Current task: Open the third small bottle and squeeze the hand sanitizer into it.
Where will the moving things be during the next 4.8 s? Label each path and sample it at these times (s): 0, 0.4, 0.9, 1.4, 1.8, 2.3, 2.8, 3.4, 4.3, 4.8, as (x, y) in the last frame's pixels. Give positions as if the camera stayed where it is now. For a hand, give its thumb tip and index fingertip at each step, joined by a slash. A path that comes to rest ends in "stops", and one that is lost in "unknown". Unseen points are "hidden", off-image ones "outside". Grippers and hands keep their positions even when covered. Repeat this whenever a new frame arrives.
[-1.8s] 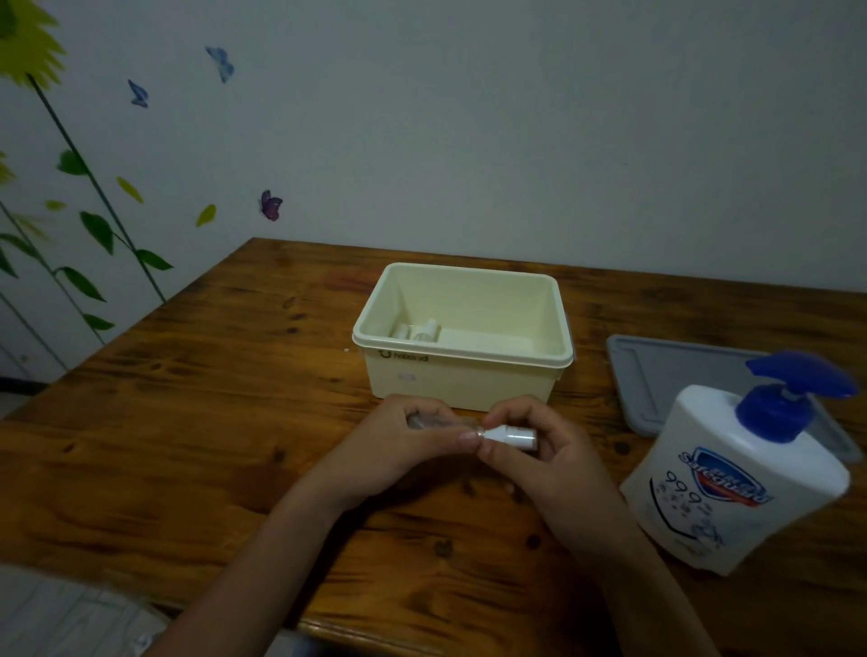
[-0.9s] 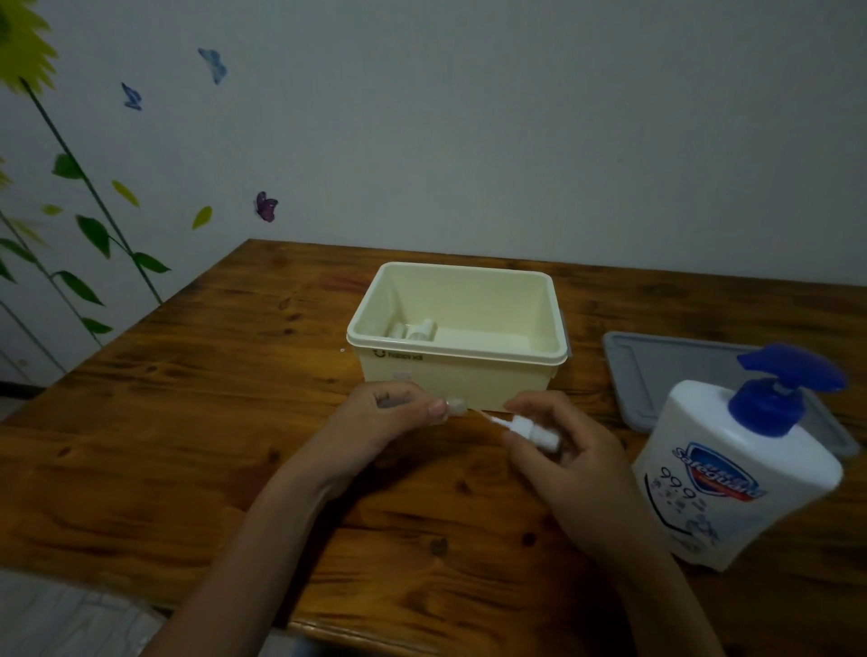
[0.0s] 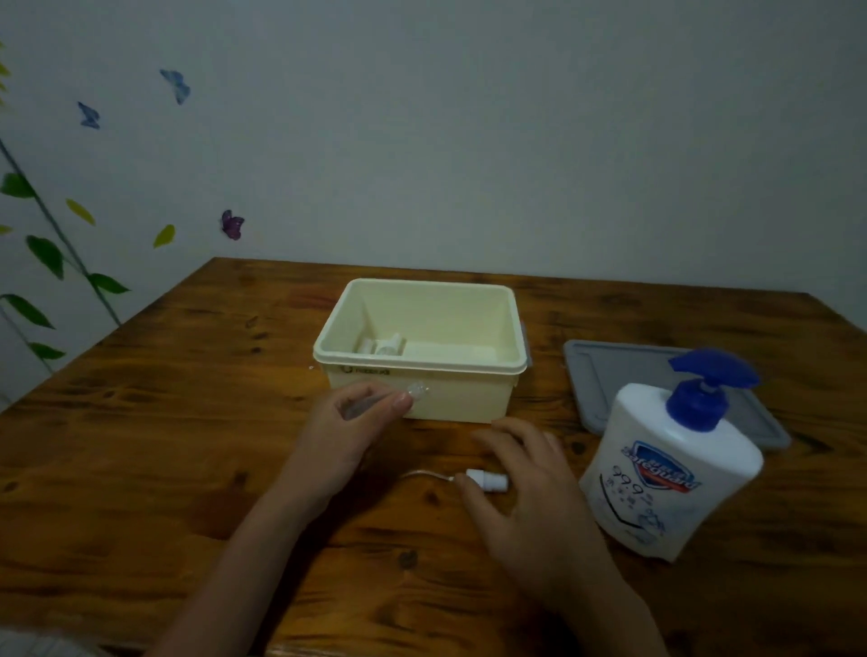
small clear bottle: (386, 400) (579, 386) (627, 375) (635, 380) (625, 392) stops
left hand: (408, 394)/(415, 412) (629, 401)/(607, 382) (689, 397)/(658, 365) (697, 395)/(665, 365) (674, 398)/(648, 373) (671, 401)/(647, 370) (670, 401)/(641, 370) (674, 401)/(642, 372) stops
right hand: (458, 481)/(460, 432) (796, 333)/(770, 311) (736, 348)/(677, 354) (739, 330)/(678, 348) (704, 349)/(664, 369) (728, 335)/(664, 353) (731, 347)/(663, 354) (729, 345)/(664, 353) (735, 348)/(673, 368) (726, 342)/(665, 368)

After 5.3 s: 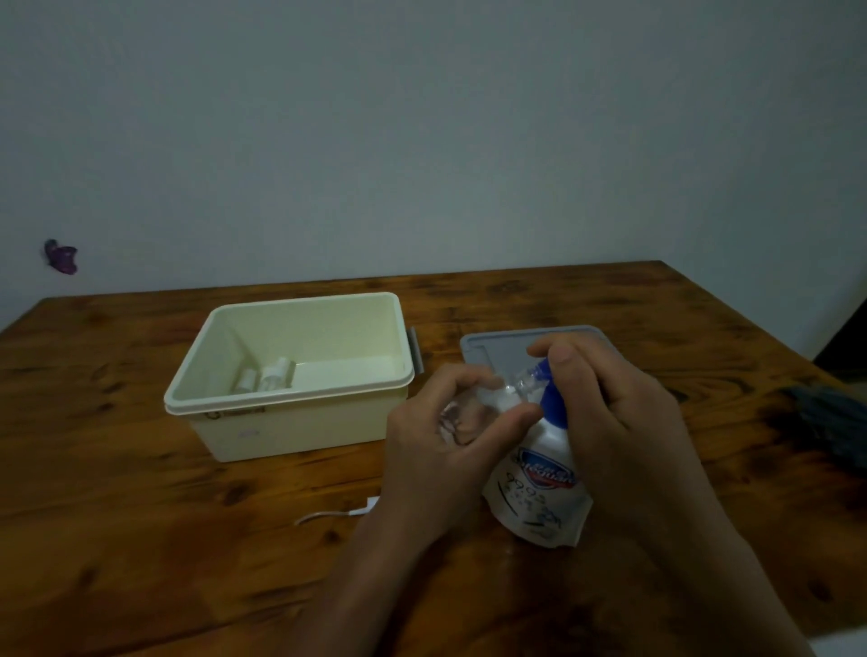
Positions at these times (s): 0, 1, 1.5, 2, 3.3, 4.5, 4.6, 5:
left hand: (532, 405)/(506, 378) (531, 403)/(506, 375) (537, 406)/(505, 378) (536, 407)/(507, 379) (543, 408)/(511, 382) (543, 418)/(515, 394) (542, 410)/(513, 386) (544, 410)/(516, 388)
right hand: (564, 348)/(527, 368) (557, 345)/(525, 367) (559, 345)/(529, 371) (564, 350)/(530, 372) (565, 341)/(535, 372) (575, 366)/(537, 385) stops

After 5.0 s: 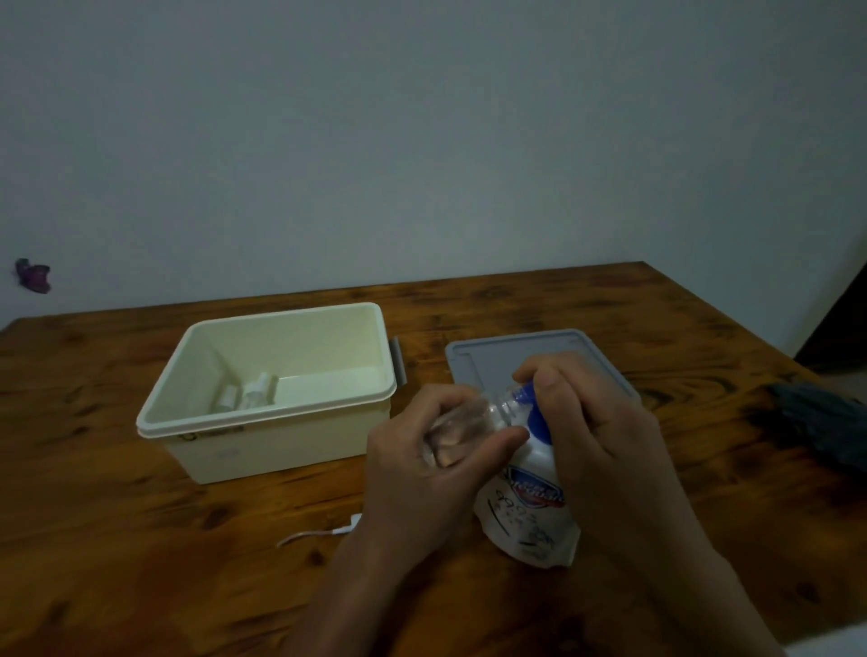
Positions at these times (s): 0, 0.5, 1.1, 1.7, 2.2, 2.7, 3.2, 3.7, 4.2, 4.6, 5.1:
left hand: (520, 422)/(493, 400) (523, 424)/(497, 399) (521, 419)/(492, 396) (524, 425)/(496, 394) (528, 423)/(501, 398) (528, 426)/(498, 393) (532, 431)/(502, 403) (531, 433)/(503, 405) (529, 434)/(508, 403) (529, 435)/(505, 409) (531, 433)/(511, 397)

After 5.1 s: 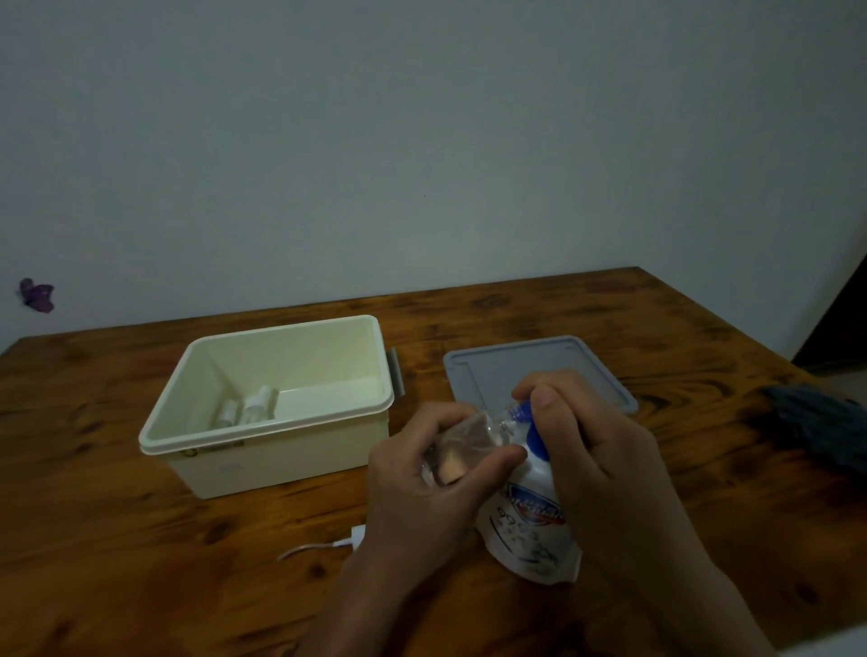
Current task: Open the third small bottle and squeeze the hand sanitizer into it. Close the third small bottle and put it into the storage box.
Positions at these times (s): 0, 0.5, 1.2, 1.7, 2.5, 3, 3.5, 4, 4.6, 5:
small clear bottle: (469, 446) (469, 445) (469, 442) (471, 446) (470, 446) (477, 453) (387, 468) (293, 556) (316, 579) (319, 579)
white spray cap with tube: (356, 538) (356, 538) (356, 538) (356, 538) (356, 538) (356, 538) (361, 538) (364, 539) (360, 504) (360, 520)
left hand: (522, 442)/(502, 407) (522, 445)/(502, 407) (523, 442)/(503, 404) (522, 445)/(498, 407) (500, 450)/(499, 420) (513, 463)/(498, 424) (416, 478)/(394, 440) (310, 571)/(299, 523) (328, 606)/(325, 546) (327, 604)/(326, 544)
right hand: (548, 392)/(512, 408) (549, 395)/(512, 408) (554, 387)/(509, 399) (540, 380)/(511, 405) (549, 360)/(508, 355) (556, 383)/(521, 349) (481, 476)/(472, 430) (343, 527)/(335, 493) (336, 531)/(340, 489) (332, 557)/(329, 536)

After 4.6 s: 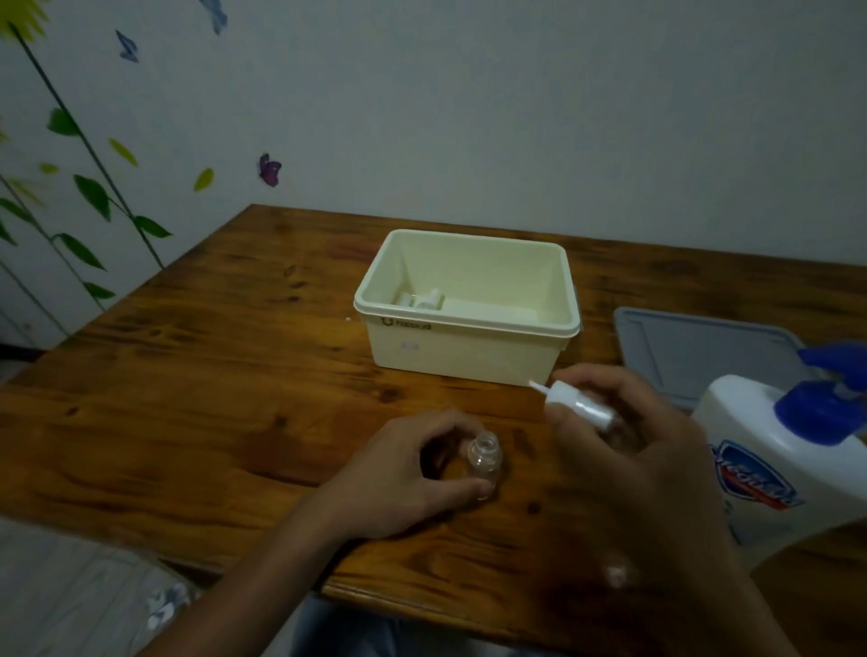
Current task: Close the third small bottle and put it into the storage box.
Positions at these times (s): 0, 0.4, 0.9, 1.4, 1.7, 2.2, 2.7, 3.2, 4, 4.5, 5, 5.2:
small clear bottle: (484, 461) (485, 461) (470, 459) (466, 455) (469, 459) (473, 463) (479, 470) (478, 467) (480, 469) (479, 460) stops
white spray cap with tube: (576, 405) (573, 419) (502, 430) (529, 439) (532, 443) (540, 448) (548, 462) (538, 455) (541, 458) (539, 450) (536, 446) (537, 443)
left hand: (490, 486)/(495, 437) (489, 484)/(496, 436) (485, 479)/(494, 435) (488, 475)/(498, 432) (488, 483)/(499, 439) (491, 487)/(503, 442) (495, 495)/(508, 451) (493, 493)/(507, 448) (499, 497)/(509, 452) (496, 489)/(509, 446) (495, 483)/(505, 437) (497, 481)/(505, 432)
right hand: (553, 419)/(559, 384) (542, 440)/(546, 421) (482, 443)/(478, 432) (495, 447)/(514, 455) (506, 459)/(513, 404) (507, 455)/(513, 454) (504, 461)/(519, 474) (505, 472)/(503, 455) (497, 462)/(518, 471) (504, 465)/(507, 452) (500, 468)/(503, 446) (498, 460)/(507, 449)

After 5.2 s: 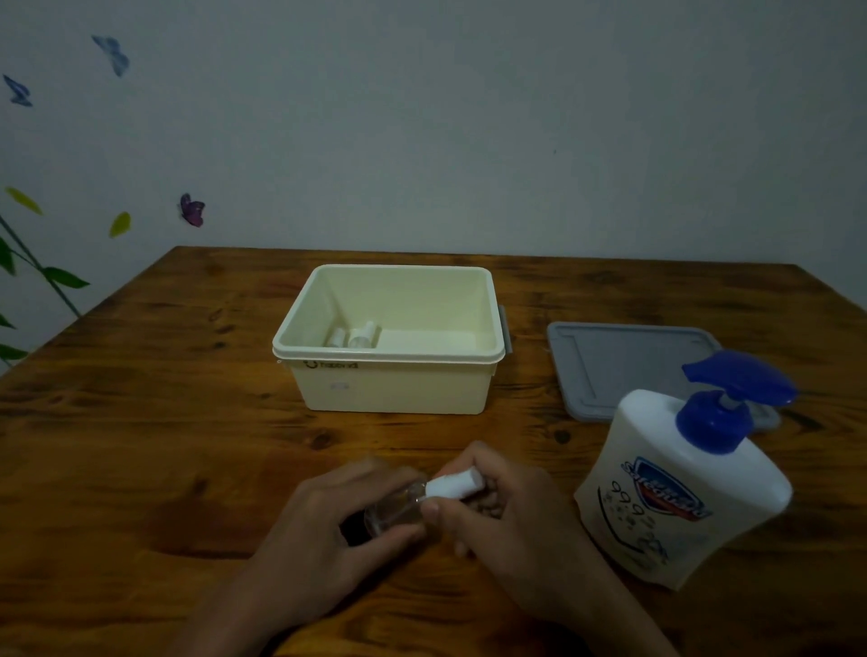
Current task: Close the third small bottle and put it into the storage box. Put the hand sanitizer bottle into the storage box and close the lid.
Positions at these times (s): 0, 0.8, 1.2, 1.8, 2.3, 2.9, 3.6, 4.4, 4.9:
small clear bottle: (397, 508) (405, 368) (373, 278) (371, 320) (373, 342) (386, 342) stops
white spray cap with tube: (454, 485) (453, 306) (405, 234) (385, 291) hidden hidden (388, 336) stops
left hand: (426, 527)/(434, 470) (437, 425)/(425, 331) (402, 311)/(383, 247) (366, 314)/(362, 278) (359, 313)/(366, 289) (355, 302)/(360, 287) (532, 384)/(538, 362) (771, 405)/(764, 333) (722, 500)/(705, 386)
right hand: (424, 505)/(433, 491) (429, 342)/(439, 315) (381, 245)/(396, 245) (366, 301)/(384, 308) (371, 344)/(388, 343) (381, 298)/(393, 309) (515, 432)/(503, 442) (713, 495)/(753, 428) (731, 498)/(758, 406)

